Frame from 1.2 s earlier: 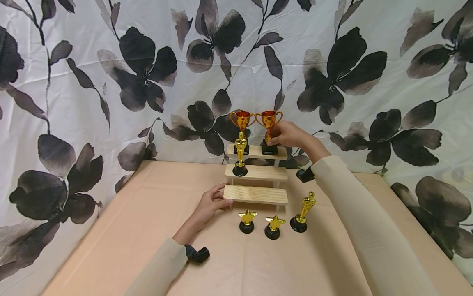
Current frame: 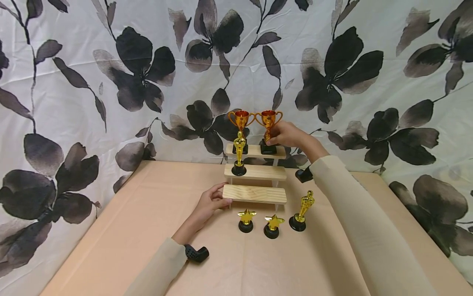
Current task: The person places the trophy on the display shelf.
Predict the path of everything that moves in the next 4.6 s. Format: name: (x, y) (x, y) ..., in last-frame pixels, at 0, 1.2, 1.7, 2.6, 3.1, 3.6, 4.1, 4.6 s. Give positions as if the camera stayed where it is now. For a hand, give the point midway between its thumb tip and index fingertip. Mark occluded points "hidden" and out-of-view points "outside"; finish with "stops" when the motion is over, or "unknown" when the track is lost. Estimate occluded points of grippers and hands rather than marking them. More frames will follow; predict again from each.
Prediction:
right hand: (273, 142) (274, 142) (273, 142) (281, 138) (291, 140) (299, 150) (307, 169) (311, 187)

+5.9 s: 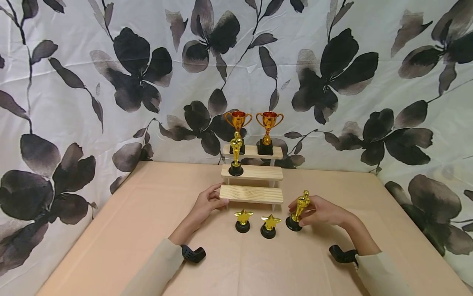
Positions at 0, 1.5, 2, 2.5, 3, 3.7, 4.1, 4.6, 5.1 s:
gold human statuette trophy: (299, 210) (300, 209) (300, 209) (300, 208) (300, 207) (301, 203) (301, 202) (302, 199) (300, 195)
right hand: (301, 217) (300, 219) (300, 217) (299, 215) (300, 214) (300, 211) (300, 209) (301, 206) (299, 203)

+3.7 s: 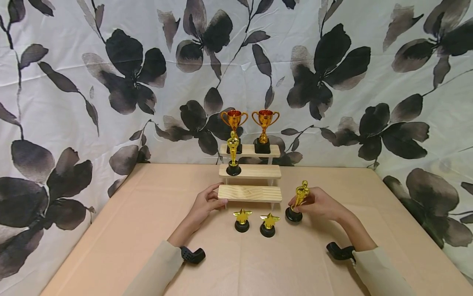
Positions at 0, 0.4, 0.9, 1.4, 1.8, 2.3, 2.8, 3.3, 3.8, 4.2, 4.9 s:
gold human statuette trophy: (299, 201) (299, 199) (299, 196) (297, 192) (294, 188) (291, 182) (287, 174) (284, 170) (279, 166) (276, 164) (273, 159)
right hand: (299, 208) (299, 206) (299, 204) (297, 200) (294, 197) (291, 191) (288, 183) (286, 179) (280, 176) (278, 174) (275, 169)

